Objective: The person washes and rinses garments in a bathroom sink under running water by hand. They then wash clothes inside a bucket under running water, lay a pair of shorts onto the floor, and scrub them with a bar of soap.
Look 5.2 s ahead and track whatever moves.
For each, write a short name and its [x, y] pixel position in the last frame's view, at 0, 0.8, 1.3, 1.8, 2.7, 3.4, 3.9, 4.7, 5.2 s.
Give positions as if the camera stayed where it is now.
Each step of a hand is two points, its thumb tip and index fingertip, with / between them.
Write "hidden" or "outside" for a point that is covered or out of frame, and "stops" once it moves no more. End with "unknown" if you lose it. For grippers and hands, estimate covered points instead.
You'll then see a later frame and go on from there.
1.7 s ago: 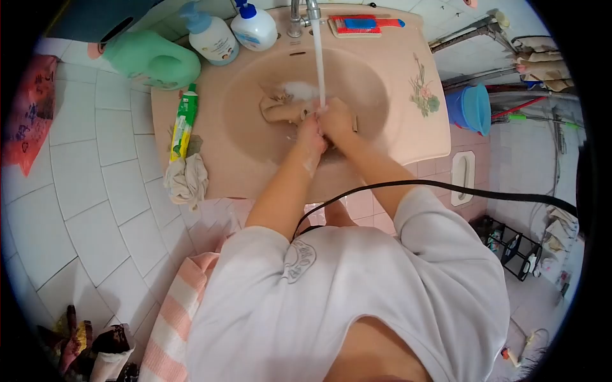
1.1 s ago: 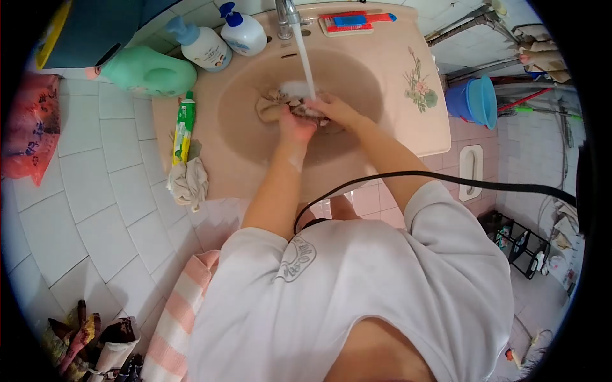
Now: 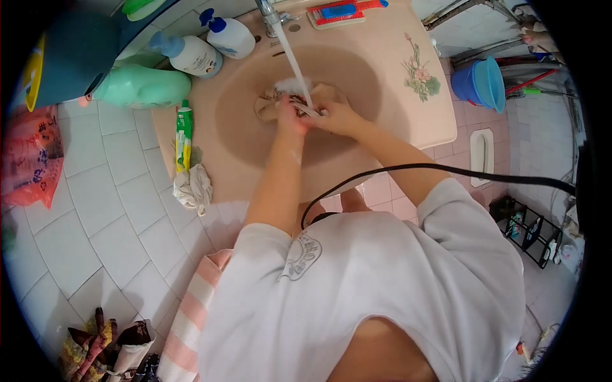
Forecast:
left hand: [290, 92]/[298, 93] [297, 98]/[308, 91] [300, 98]/[310, 94] [295, 95]/[307, 90] [301, 88]/[313, 87] [300, 82]/[308, 78] [292, 97]/[308, 95] [274, 94]/[290, 96] [289, 98]/[315, 93]
right hand: [312, 110]/[319, 111] [314, 91]/[320, 88] [296, 119]/[299, 114] [302, 106]/[304, 108] [312, 85]/[319, 85] [307, 97]/[306, 85] [296, 101]/[295, 94] [311, 87]/[322, 77] [295, 117]/[295, 113]

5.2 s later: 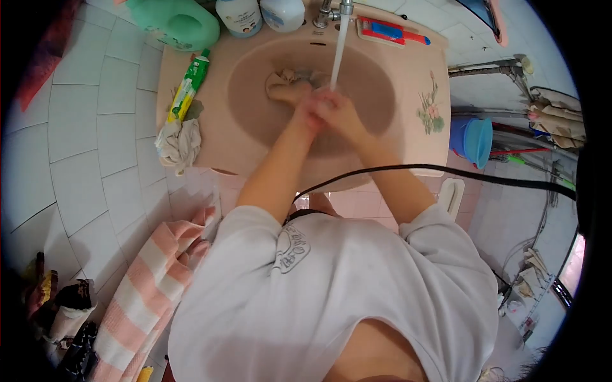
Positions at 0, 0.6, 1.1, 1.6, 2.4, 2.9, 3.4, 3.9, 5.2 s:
cream garment with brown trim: [320, 100] [327, 104] [321, 99] [325, 99] [309, 96] [300, 106] [304, 99] [305, 97] [303, 106]
beige garment: [285, 88] [285, 88] [285, 88] [285, 88] [295, 87] [305, 82] [299, 119] [306, 116] [301, 121]
left hand: [313, 87]/[337, 92] [326, 86]/[333, 87] [299, 75]/[321, 74] [321, 84]/[328, 93] [308, 100]/[302, 91] [289, 86]/[307, 96] [294, 97]/[295, 104] [299, 102]/[290, 77] [307, 114]/[292, 82]
right hand: [317, 105]/[317, 102] [328, 83]/[330, 85] [324, 88]/[331, 90] [315, 102]/[323, 96] [307, 99]/[308, 84] [297, 113]/[302, 101] [310, 92]/[315, 80] [306, 97]/[308, 86] [299, 102]/[302, 83]

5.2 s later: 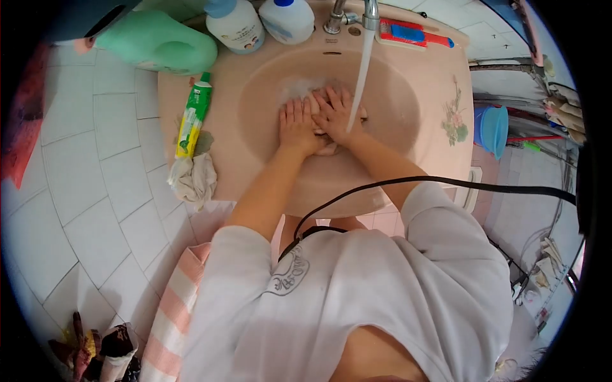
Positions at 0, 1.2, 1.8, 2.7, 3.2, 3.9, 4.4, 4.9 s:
cream garment with brown trim: [320, 122] [346, 144] [292, 134] [362, 123] [343, 110] [331, 113] [341, 129] [356, 127]
beige garment: [319, 139] [340, 137] [262, 117] [317, 104] [300, 101] stops
left hand: [326, 131]/[306, 97] [324, 109]/[341, 109] [250, 114]/[268, 104] [283, 101]/[300, 97] [343, 97]/[355, 98] [319, 104]/[329, 107] [289, 113]/[318, 112] [347, 105]/[356, 104]
right hand: [315, 118]/[316, 96] [354, 111]/[345, 113] [321, 118]/[321, 115] [369, 115]/[374, 109] [339, 122]/[341, 119] [335, 122]/[337, 124] [341, 113]/[340, 105] [349, 98]/[355, 99]

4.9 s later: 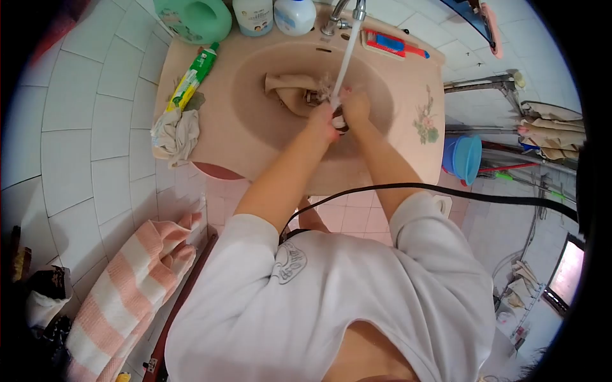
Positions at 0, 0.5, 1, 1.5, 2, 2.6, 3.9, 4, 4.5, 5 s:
cream garment with brown trim: [336, 115] [322, 101] [330, 108] [325, 105] [321, 102] [334, 113] [326, 105] [322, 98] [328, 108] [329, 101]
left hand: [330, 94]/[338, 94] [308, 83]/[324, 88] [326, 90]/[336, 92] [304, 85]/[317, 88] [316, 88]/[329, 95] [319, 91]/[336, 96] [307, 76]/[323, 89] [304, 74]/[327, 82] [325, 92]/[333, 94] [313, 81]/[325, 82]
right hand: [333, 88]/[337, 91] [330, 103]/[334, 105] [336, 93]/[339, 92] [336, 94]/[346, 90] [311, 114]/[313, 112] [339, 88]/[341, 98] [332, 92]/[339, 86] [324, 99]/[326, 94] [327, 92]/[333, 100] [349, 103]/[350, 102]

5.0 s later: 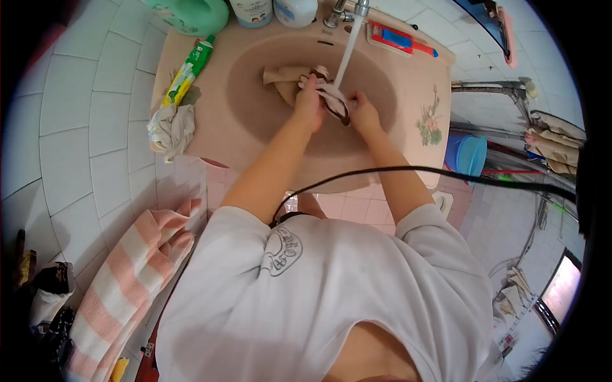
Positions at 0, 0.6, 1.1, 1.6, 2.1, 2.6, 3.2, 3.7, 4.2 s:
cream garment with brown trim: [329, 96] [302, 99] [307, 87] [320, 105] [322, 97] [322, 99] [325, 113] [326, 99] [327, 96]
left hand: [312, 76]/[325, 77] [290, 81]/[293, 84] [294, 68]/[296, 69] [329, 86]/[340, 92] [308, 86]/[317, 90] [305, 97]/[318, 101] [333, 96]/[336, 103] [327, 88]/[334, 88] [321, 78]/[333, 83]
right hand: [350, 98]/[352, 97] [339, 99]/[337, 94] [323, 92]/[325, 82] [302, 123]/[310, 115] [320, 98]/[328, 98] [333, 105]/[335, 91] [325, 97]/[325, 90] [331, 99]/[335, 90] [331, 99]/[336, 94]

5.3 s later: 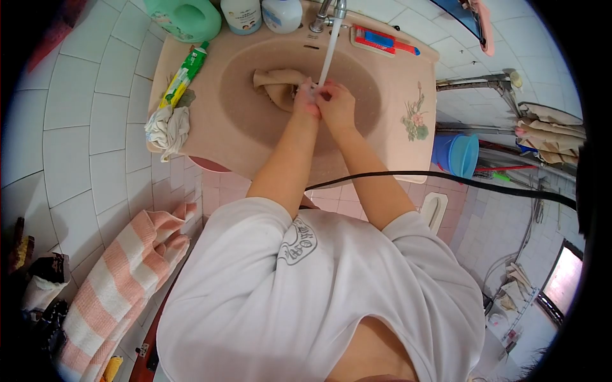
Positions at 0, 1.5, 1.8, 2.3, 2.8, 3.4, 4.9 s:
cream garment with brown trim: [315, 93] [292, 120] [290, 110] [295, 132] [282, 131] [311, 129] [405, 144]
beige garment: [278, 84] [278, 84] [278, 84] [278, 84] [278, 84] [278, 84] [295, 87]
crumpled white cloth: [167, 130] [167, 130] [167, 130] [167, 130] [167, 130] [176, 121] [424, 131]
left hand: [306, 76]/[323, 81] [282, 133]/[281, 121] [286, 122]/[283, 108] [306, 146]/[297, 150] [275, 134]/[272, 123] [178, 134]/[158, 113] [300, 114]/[301, 86]
right hand: [321, 95]/[320, 90] [294, 129]/[296, 121] [299, 122]/[294, 114] [298, 122]/[289, 111] [274, 148]/[282, 143] [302, 144]/[307, 138] [417, 136]/[433, 133]

